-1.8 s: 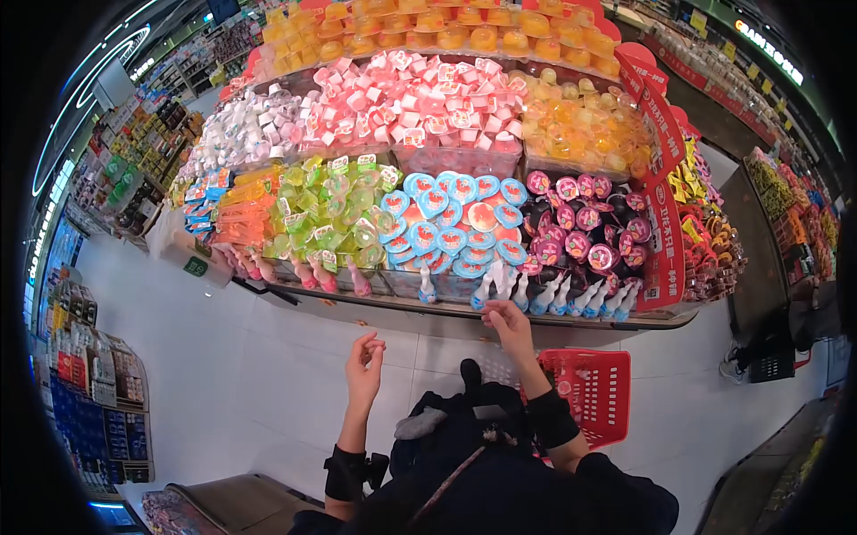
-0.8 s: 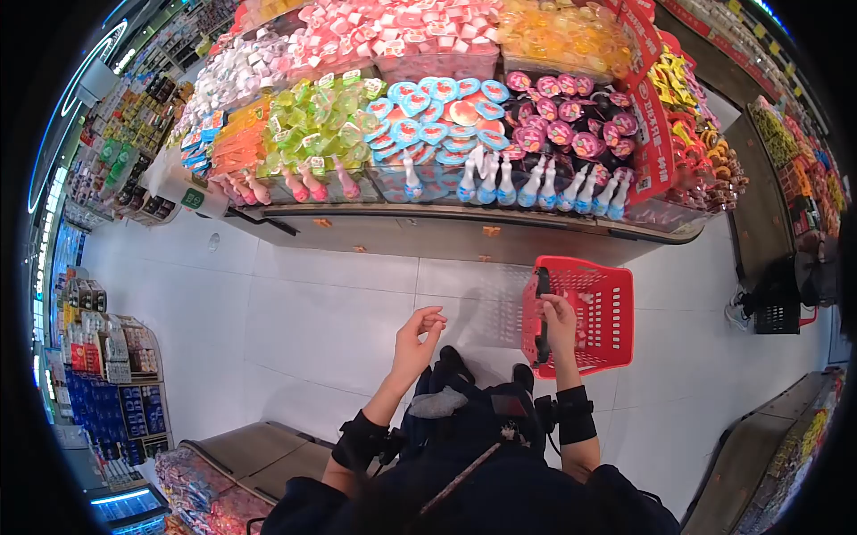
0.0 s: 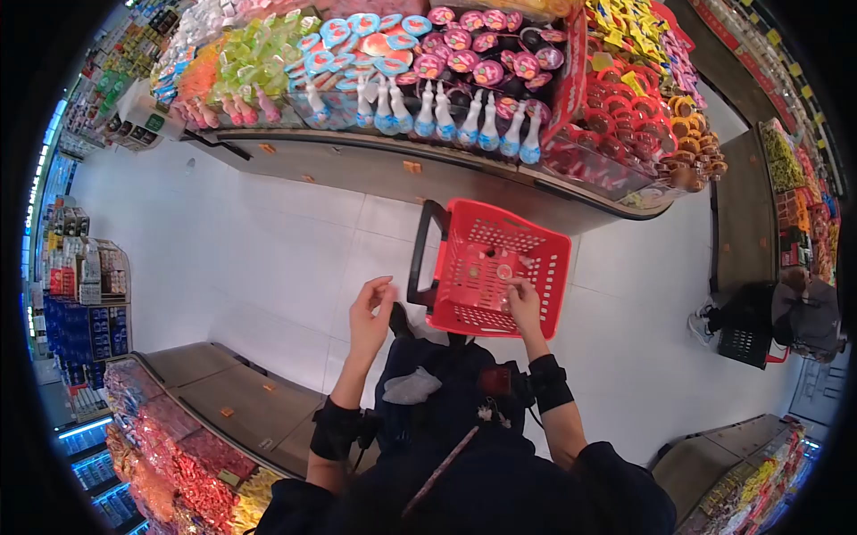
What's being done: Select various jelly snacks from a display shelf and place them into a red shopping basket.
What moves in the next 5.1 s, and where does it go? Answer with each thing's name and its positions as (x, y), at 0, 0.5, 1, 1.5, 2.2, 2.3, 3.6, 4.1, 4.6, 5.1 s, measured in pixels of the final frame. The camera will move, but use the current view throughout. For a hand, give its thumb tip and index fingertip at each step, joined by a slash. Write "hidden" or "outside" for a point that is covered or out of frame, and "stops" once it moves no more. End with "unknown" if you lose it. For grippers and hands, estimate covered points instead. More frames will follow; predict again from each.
pink square jelly cup: hidden hidden hidden hidden (509, 284) (509, 284) (505, 288) (510, 285) (523, 252) (525, 285)
left hand: (389, 289)/(389, 276) (413, 320)/(414, 309) (412, 328)/(413, 318) (457, 317)/(457, 310) (450, 331)/(447, 328) (447, 332)/(443, 331) (423, 346)/(416, 345) (421, 346)/(419, 343) (430, 346)/(427, 337) (503, 339)/(488, 315)
right hand: (509, 285)/(507, 282) (514, 309)/(511, 308) (504, 317)/(504, 316) (519, 308)/(520, 309) (514, 305)/(513, 300) (512, 305)/(512, 299) (502, 293)/(502, 293) (509, 286)/(509, 281) (526, 258)/(527, 244) (535, 309)/(535, 283)

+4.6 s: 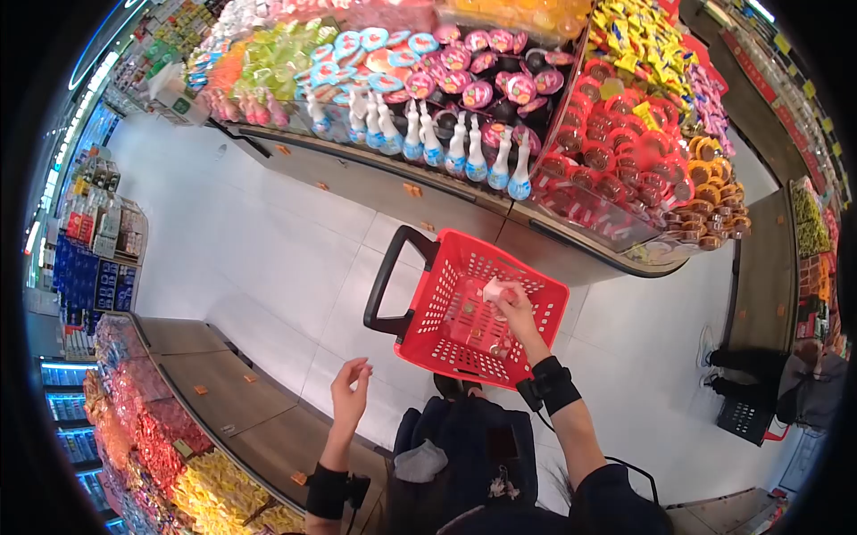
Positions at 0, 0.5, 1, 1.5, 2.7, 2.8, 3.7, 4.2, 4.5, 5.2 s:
pink square jelly cup: (494, 290) (442, 328) (409, 363) (350, 387) (177, 324) (177, 319) (183, 175) (200, 131) (213, 96) (256, 22)
left hand: (364, 367)/(365, 358) (401, 378)/(392, 348) (391, 373)/(394, 347) (348, 403)/(330, 370) (175, 337)/(162, 306) (174, 330)/(162, 299) (184, 185)/(178, 167) (201, 140)/(200, 127) (213, 106)/(215, 93) (228, 78)/(230, 71)
right hand: (495, 297)/(499, 282) (444, 354)/(445, 325) (418, 397)/(405, 377) (369, 410)/(356, 369) (183, 313)/(180, 310) (184, 305)/(181, 303) (191, 180)/(185, 159) (206, 134)/(204, 117) (217, 99)/(216, 84) (255, 28)/(260, 15)

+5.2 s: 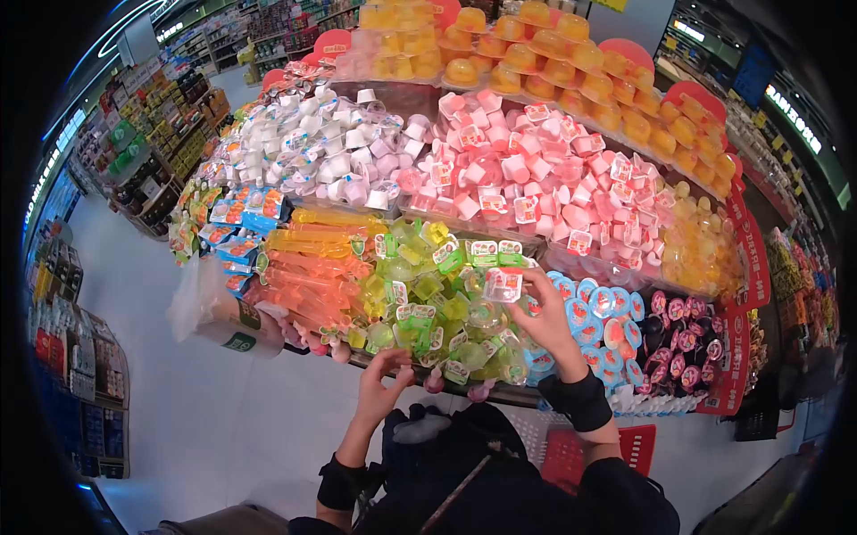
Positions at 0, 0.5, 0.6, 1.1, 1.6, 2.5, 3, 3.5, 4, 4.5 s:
pink square jelly cup: (503, 285) (577, 174) (589, 143) (601, 140) (600, 138) hidden hidden hidden hidden hidden
left hand: (412, 370)/(403, 350) (392, 357)/(386, 339) (392, 355)/(387, 337) (396, 354)/(393, 336) (402, 352)/(400, 337) (495, 424)/(495, 411) (524, 501)/(523, 492) outside outside outside
right hand: (508, 300)/(515, 272) (579, 187)/(590, 168) (591, 157)/(602, 144) (596, 138)/(609, 129) (602, 163)/(609, 147) (601, 402)/(610, 379) (612, 457)/(616, 440) (599, 493)/(600, 481) outside outside/(616, 533)

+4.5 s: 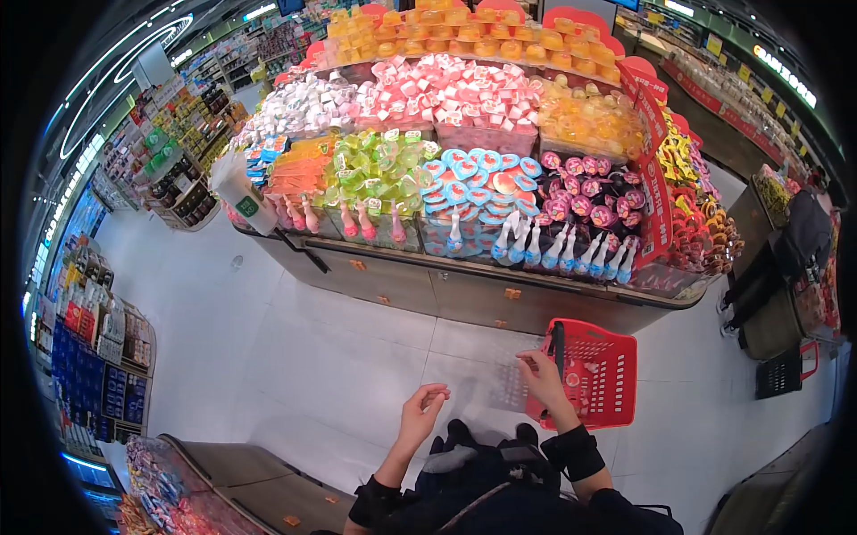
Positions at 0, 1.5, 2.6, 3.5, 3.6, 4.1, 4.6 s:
orange round jelly cup: hidden hidden (572, 384) (563, 397) (562, 398) (575, 387) (605, 366)
left hand: (441, 393)/(444, 384) (597, 410)/(595, 405) (541, 439)/(540, 437) (523, 422)/(519, 421) (526, 420)/(523, 419) (533, 434)/(530, 433) (541, 442)/(537, 439)
right hand: (520, 360)/(520, 353) (615, 404)/(615, 408) (576, 399)/(574, 396) (559, 399)/(557, 397) (558, 399)/(557, 397) (572, 387)/(572, 387) (606, 365)/(604, 363)

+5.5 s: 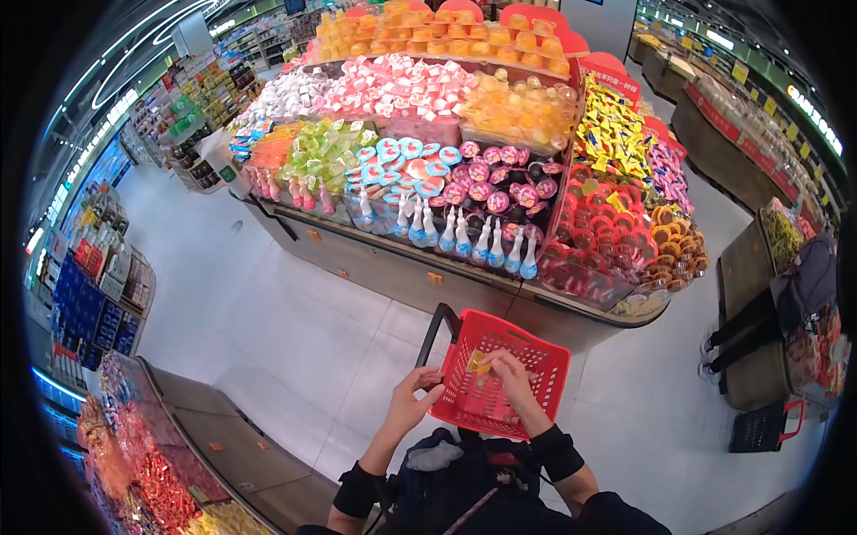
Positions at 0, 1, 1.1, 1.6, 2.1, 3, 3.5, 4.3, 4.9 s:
orange round jelly cup: (479, 362) (337, 346) (318, 338) (270, 318) (281, 275) (319, 210) (320, 179) (347, 152) (473, 104)
left hand: (439, 385)/(436, 368) (335, 355)/(324, 326) (314, 348)/(305, 320) (263, 328)/(263, 302) (273, 284)/(267, 262) (308, 216)/(311, 197) (311, 184)/(315, 166) (339, 155)/(344, 142) (369, 148)/(374, 139)
right hand: (493, 358)/(485, 360) (346, 350)/(344, 331) (326, 340)/(323, 325) (275, 321)/(275, 309) (276, 286)/(286, 266) (319, 215)/(321, 202) (322, 185)/(324, 172) (349, 158)/(353, 146) (464, 102)/(473, 96)

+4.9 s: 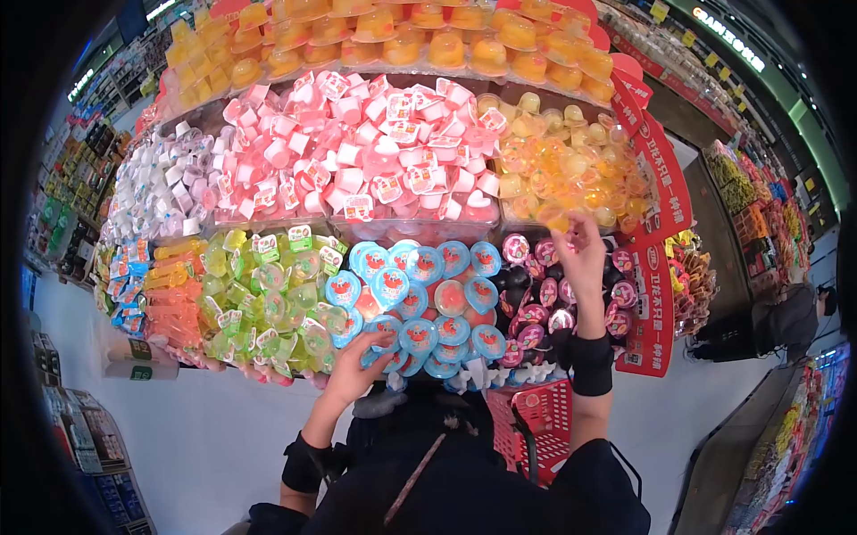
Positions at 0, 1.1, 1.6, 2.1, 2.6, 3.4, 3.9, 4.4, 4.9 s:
orange round jelly cup: (558, 221) (582, 128) hidden hidden hidden hidden hidden hidden hidden
left hand: (390, 356)/(390, 333) (396, 351)/(396, 332) (413, 343)/(412, 326) (410, 347)/(407, 333) (385, 404)/(380, 389) (432, 523)/(431, 511) (491, 526)/(491, 514) (549, 512)/(549, 505) (540, 517)/(539, 511)
right hand: (555, 229)/(567, 211) (576, 126)/(589, 119) (577, 198)/(581, 182) (488, 324)/(485, 308) (442, 391)/(437, 377) (474, 487)/(473, 481) (535, 490)/(534, 484) (587, 460)/(587, 457) (566, 470)/(566, 469)

